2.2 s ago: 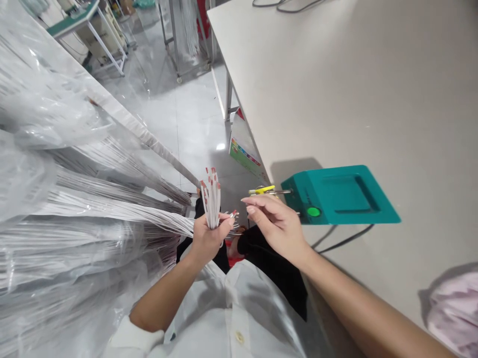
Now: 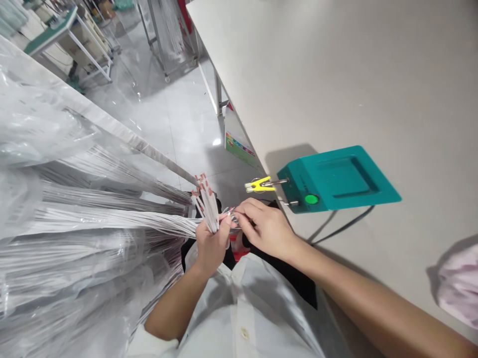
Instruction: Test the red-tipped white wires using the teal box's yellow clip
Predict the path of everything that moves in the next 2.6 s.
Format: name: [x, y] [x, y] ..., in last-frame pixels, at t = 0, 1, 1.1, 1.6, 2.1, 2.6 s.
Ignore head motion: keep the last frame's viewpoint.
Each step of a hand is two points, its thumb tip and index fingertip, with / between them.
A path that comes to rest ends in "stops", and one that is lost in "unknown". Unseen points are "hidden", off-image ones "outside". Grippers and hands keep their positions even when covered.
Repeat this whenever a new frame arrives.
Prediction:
bundle of red-tipped white wires: [209, 212] [214, 210] [216, 210] [221, 201] [228, 183] [233, 184]
left hand: [229, 217]/[232, 224] [232, 218]/[236, 222] [234, 219]/[236, 222] [236, 213]/[232, 199] [250, 193]/[239, 182] [250, 195]/[243, 182]
right hand: [239, 214]/[234, 219] [245, 216]/[241, 220] [243, 213]/[236, 213] [261, 200]/[255, 189] [273, 180]/[273, 188] [267, 188]/[259, 177]

